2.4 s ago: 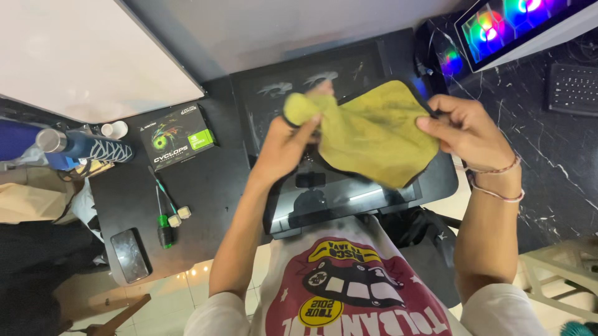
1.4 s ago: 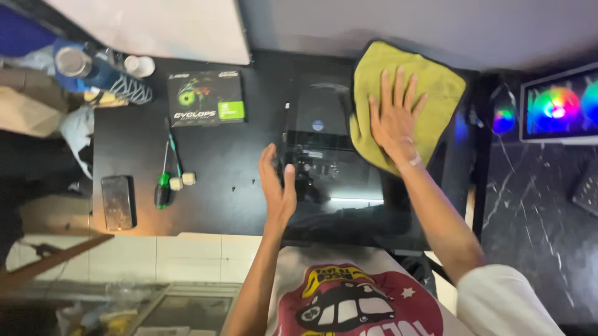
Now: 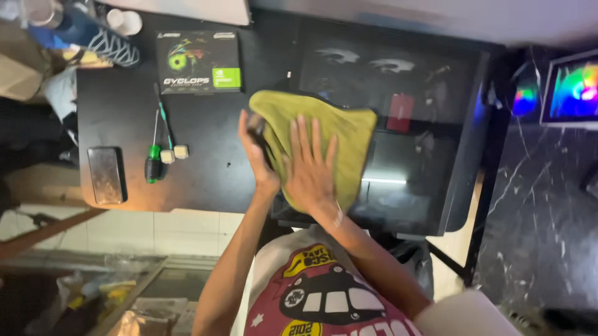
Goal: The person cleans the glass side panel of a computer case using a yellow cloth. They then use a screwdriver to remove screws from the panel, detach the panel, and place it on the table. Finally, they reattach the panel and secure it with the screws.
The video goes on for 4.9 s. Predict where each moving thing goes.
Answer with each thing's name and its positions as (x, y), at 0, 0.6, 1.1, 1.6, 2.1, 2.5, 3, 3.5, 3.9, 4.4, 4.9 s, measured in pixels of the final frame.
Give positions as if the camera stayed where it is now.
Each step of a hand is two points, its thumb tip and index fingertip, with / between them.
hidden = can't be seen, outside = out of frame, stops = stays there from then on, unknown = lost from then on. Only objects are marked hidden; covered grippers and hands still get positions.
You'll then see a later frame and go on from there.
yellow cloth: (313, 149) (316, 174) (353, 186) (434, 199) (351, 181) (425, 182) (433, 182) (401, 182) (419, 185) (427, 182) (423, 142)
left hand: (249, 147)/(240, 113) (272, 144)/(268, 108) (313, 171)/(308, 124) (325, 171)/(318, 125) (359, 213)/(365, 194) (454, 228)/(474, 206) (460, 228)/(476, 198) (425, 221)/(432, 186) (433, 222)/(445, 190) (456, 230)/(478, 198) (454, 173)/(458, 137)
right hand: (284, 155)/(292, 123) (297, 177)/(306, 149) (325, 179)/(347, 157) (442, 189)/(476, 182) (452, 221)/(446, 209) (489, 191)/(470, 177) (513, 212)/(483, 178) (514, 215)/(488, 180) (512, 213)/(491, 179) (514, 207)/(486, 175) (500, 201)/(483, 172)

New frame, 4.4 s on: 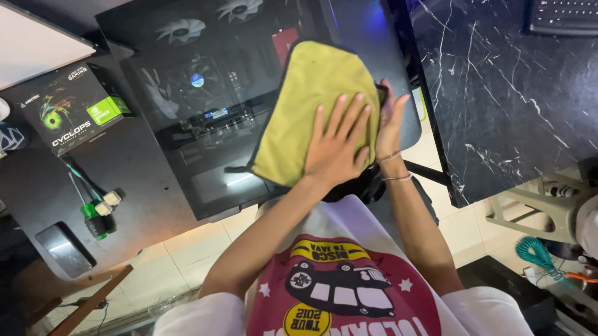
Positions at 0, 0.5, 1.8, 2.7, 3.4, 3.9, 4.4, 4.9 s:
yellow cloth: (316, 116) (287, 77) (285, 16) (306, 122) (269, 141) (306, 128) (210, 158) (178, 94)
left hand: (370, 148)/(370, 106) (332, 93)/(316, 53) outside (359, 147)/(346, 111) (322, 156)/(297, 124) (349, 162)/(342, 125) (237, 172)/(209, 144) (188, 91)/(153, 67)
right hand: (409, 96)/(382, 76) (398, 96)/(383, 74) (369, 94)/(368, 68) (383, 96)/(379, 69) (385, 98)/(384, 70) (399, 101)/(394, 73) (395, 103)/(392, 75) (342, 113)/(350, 74)

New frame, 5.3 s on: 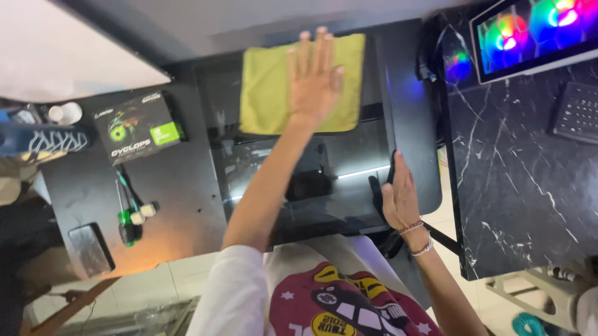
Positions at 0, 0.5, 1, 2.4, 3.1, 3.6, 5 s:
yellow cloth: (301, 84) (344, 172) (349, 205) (286, 214) stops
small black screw: (199, 210) (199, 210) (199, 210) (184, 213) (205, 216) (242, 232) (240, 228)
small black screw: (213, 197) hidden hidden (206, 208) (224, 193) (231, 175) (228, 183)
left hand: (341, 67)/(329, 35) (385, 199)/(382, 165) (414, 230)/(398, 228) (192, 229)/(186, 221) (196, 219)/(196, 216) (222, 241)/(226, 234) (220, 241)/(221, 235)
right hand: (386, 185)/(397, 154) (442, 191)/(433, 161) (423, 229)/(414, 223) (181, 230)/(172, 220) (199, 206)/(201, 202) (186, 195)/(183, 194) (196, 212)/(195, 210)

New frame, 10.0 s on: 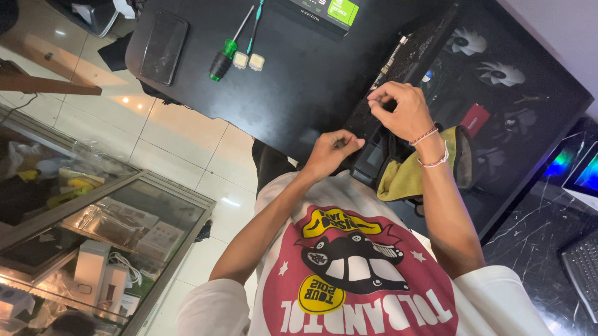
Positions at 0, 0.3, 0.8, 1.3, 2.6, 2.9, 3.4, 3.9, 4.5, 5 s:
left hand: (360, 144)/(359, 145) (360, 146)/(364, 139) (365, 146)/(364, 132) (363, 151)/(361, 133) (364, 152)/(361, 136) (363, 149)/(362, 135) (361, 149)/(358, 136) (360, 151)/(362, 136) (363, 148)/(359, 133) (360, 146)/(357, 131)

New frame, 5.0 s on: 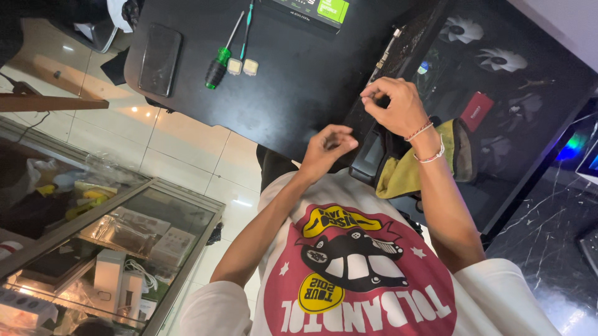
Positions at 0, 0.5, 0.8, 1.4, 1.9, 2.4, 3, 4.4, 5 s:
left hand: (356, 144)/(352, 130) (359, 147)/(355, 144) (359, 146)/(358, 142) (355, 140)/(356, 145) (346, 150)/(344, 150) (349, 147)/(345, 145) (357, 141)/(349, 153) (362, 138)/(347, 150) (355, 146)/(360, 134)

